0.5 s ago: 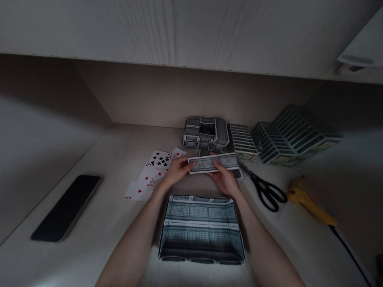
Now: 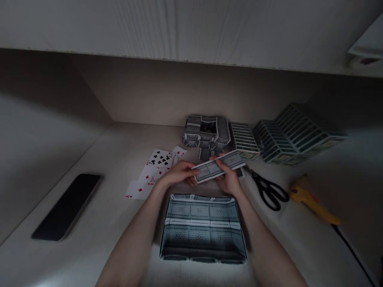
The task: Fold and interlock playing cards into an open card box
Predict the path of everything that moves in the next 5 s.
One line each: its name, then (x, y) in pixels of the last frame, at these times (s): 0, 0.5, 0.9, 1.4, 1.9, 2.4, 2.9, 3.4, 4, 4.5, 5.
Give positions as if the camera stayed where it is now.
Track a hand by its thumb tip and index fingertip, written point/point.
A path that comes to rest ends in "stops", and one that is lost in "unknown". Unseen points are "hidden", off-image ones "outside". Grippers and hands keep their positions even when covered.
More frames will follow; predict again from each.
folded playing-card strip: (218, 167) (217, 167) (216, 168) (215, 167) (215, 168) (211, 165) (200, 161) (200, 165) (203, 169) (202, 173) (203, 172)
left hand: (202, 173)/(200, 176) (203, 174)/(200, 177) (203, 173)/(199, 177) (202, 174)/(199, 177) (202, 174)/(199, 177) (199, 167)/(197, 172) (183, 152)/(186, 154) (190, 157)/(187, 144) (197, 162)/(195, 148) (199, 165)/(201, 153) (199, 165)/(200, 153)
right hand: (218, 162)/(221, 157) (214, 164)/(217, 160) (211, 164)/(215, 162) (211, 165)/(215, 161) (211, 165)/(214, 162) (208, 165)/(210, 165) (219, 163)/(217, 161) (208, 169)/(204, 160) (206, 168)/(202, 163) stops

